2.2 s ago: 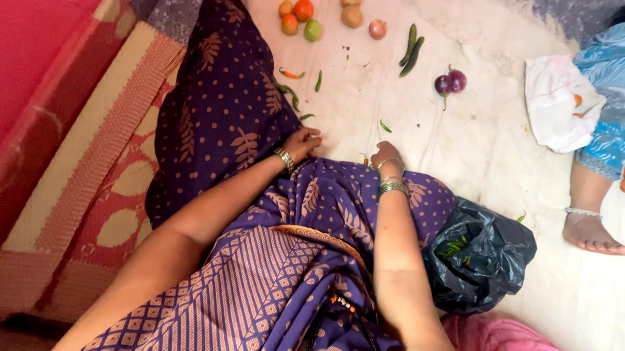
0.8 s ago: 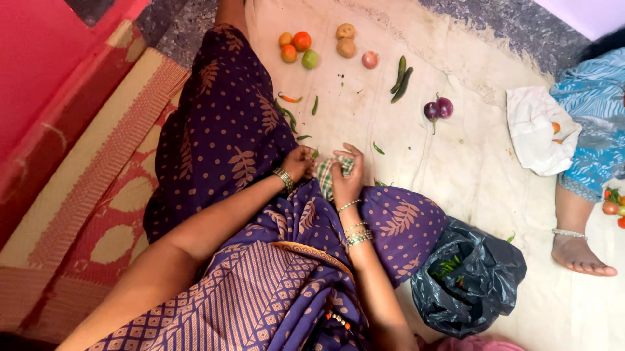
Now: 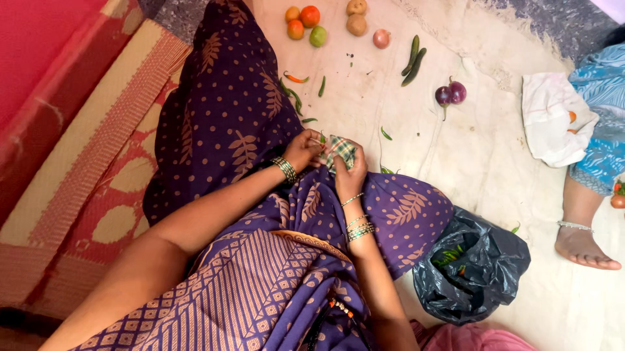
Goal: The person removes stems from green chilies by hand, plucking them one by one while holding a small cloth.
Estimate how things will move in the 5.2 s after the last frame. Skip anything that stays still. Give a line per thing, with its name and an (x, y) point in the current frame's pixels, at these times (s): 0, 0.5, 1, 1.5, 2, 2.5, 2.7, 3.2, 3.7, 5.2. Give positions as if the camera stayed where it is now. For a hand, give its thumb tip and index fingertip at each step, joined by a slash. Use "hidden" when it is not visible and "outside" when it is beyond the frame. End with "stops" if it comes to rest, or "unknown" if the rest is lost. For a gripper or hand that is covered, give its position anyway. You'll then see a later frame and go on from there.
green checkered cloth: (339, 152) (334, 159) stops
left hand: (321, 147)/(322, 141) (318, 151)/(321, 141) (321, 155)/(326, 147) (318, 159)/(326, 145) (317, 158)/(325, 148) (315, 161)/(324, 147) (316, 159)/(324, 145) (316, 159)/(323, 147) (317, 159)/(322, 145) (316, 154)/(325, 142)
right hand: (335, 153)/(341, 139) (337, 160)/(333, 147) (333, 153)/(337, 145) (326, 160)/(326, 152) (325, 157)/(329, 149) (329, 152)/(333, 145) (322, 160)/(324, 151) (329, 151)/(331, 142) (324, 153)/(327, 145) (325, 158)/(327, 150)

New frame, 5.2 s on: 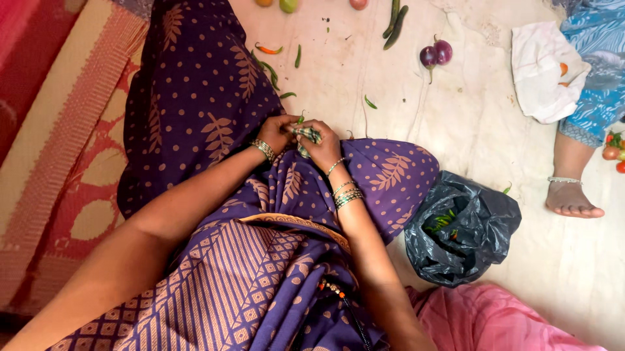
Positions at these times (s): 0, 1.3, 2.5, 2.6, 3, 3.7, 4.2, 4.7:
right hand: (300, 137)/(301, 128) (304, 129)/(306, 120) (298, 134)/(301, 124) (301, 130)/(304, 121) (304, 129)/(307, 121) (310, 127)/(313, 120) (301, 134)/(303, 127) (300, 140)/(302, 130)

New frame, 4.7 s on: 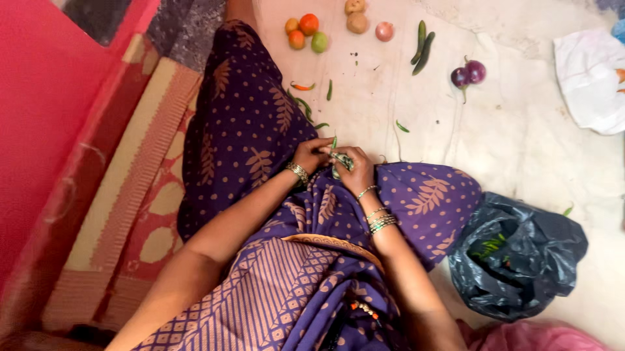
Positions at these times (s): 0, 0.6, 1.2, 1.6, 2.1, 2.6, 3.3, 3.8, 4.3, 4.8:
green checkered cloth: (341, 163) (354, 162) (347, 166) (343, 166) (342, 167) (341, 167) (341, 163) (343, 164) (351, 160) (353, 159)
left hand: (328, 157)/(333, 140) (335, 161)/(341, 146) (326, 161)/(330, 144) (325, 159)/(330, 143) (325, 157)/(331, 145) (323, 160)/(329, 147) (325, 158)/(332, 149) (325, 159)/(331, 148) (327, 160)/(332, 150) (326, 161)/(334, 157)
right hand: (335, 160)/(336, 152) (353, 159)/(353, 150) (345, 168)/(346, 156) (344, 166)/(346, 156) (338, 166)/(341, 157) (337, 163)/(340, 156) (340, 162)/(342, 152) (341, 162)/(342, 153) (352, 155)/(354, 146) (352, 154)/(354, 144)

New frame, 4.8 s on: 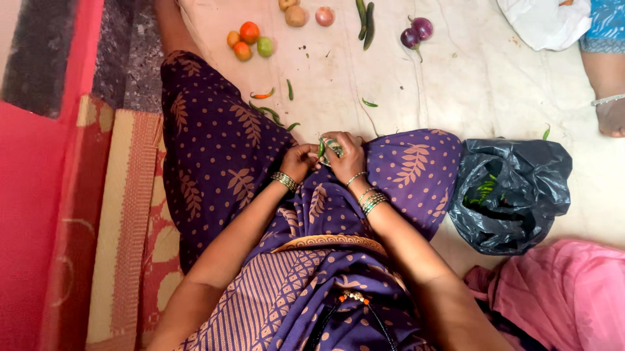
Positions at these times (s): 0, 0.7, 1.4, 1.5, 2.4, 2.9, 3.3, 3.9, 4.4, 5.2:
green checkered cloth: (331, 150) (320, 159) (328, 162) (326, 156) (325, 158) (328, 157) (328, 155) (325, 158) stops
left hand: (314, 157)/(321, 151) (313, 155)/(318, 156) (311, 148)/(316, 136) (313, 154)/(317, 141) (311, 152)/(313, 134) (313, 153)/(316, 141) (314, 153)/(316, 142) (312, 149)/(311, 144) stops
right hand: (329, 145)/(327, 135) (322, 158)/(314, 146) (324, 163)/(328, 149) (325, 155)/(328, 143) (321, 157)/(319, 147) (324, 153)/(325, 145) (323, 149)/(326, 141) (319, 153)/(319, 145) (317, 157)/(319, 150) (319, 155)/(320, 145)

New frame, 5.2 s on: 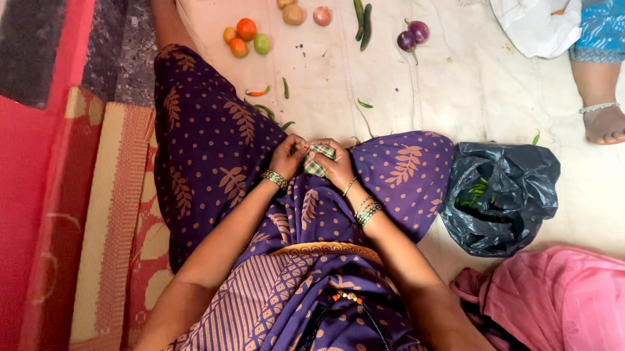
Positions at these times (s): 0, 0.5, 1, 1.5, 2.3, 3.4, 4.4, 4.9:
green checkered cloth: (318, 160) (317, 160) (317, 160) (318, 160) (335, 159) (302, 152) (310, 149) (321, 149)
green chili: hidden hidden hidden hidden (265, 114) (296, 137) hidden hidden
left hand: (307, 148)/(304, 147) (304, 148)/(303, 149) (307, 147)/(307, 149) (308, 146)/(307, 151) (281, 121)/(267, 113) (290, 127)/(297, 134) (304, 148)/(311, 141) (311, 150)/(313, 154)
right hand: (314, 155)/(314, 144) (312, 156)/(313, 147) (311, 156)/(314, 147) (313, 155)/(316, 146) (333, 156)/(330, 142) (304, 149)/(291, 139) (313, 154)/(308, 142) (322, 151)/(314, 143)

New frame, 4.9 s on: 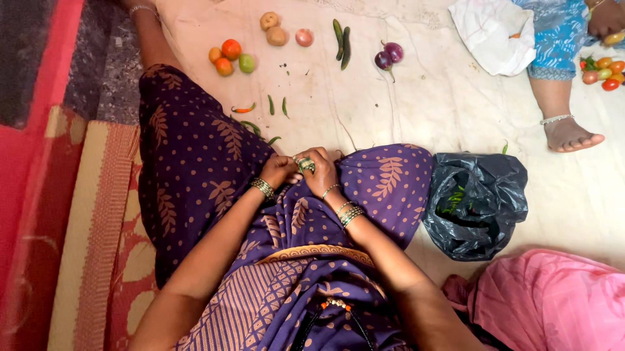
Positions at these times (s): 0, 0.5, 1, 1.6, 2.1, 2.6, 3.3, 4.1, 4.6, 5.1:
green checkered cloth: (306, 165) (305, 162) (302, 164) (304, 167) (309, 161) (303, 166) (303, 165) (314, 156) (304, 157) (304, 162)
left hand: (296, 166)/(298, 169) (297, 169)/(301, 161) (293, 162)/(296, 149) (292, 168)/(298, 156) (295, 167)/(300, 155) (294, 166)/(297, 156) (299, 177)/(291, 176) (300, 171)/(292, 172) (297, 159)/(299, 151) (294, 164)/(299, 153)
right hand: (307, 167)/(299, 158) (307, 164)/(301, 156) (302, 164)/(301, 157) (300, 170)/(298, 162) (307, 159)/(310, 152) (298, 168)/(300, 158) (299, 167)/(299, 158) (314, 154)/(315, 141) (309, 161)/(300, 145) (308, 162)/(300, 151)

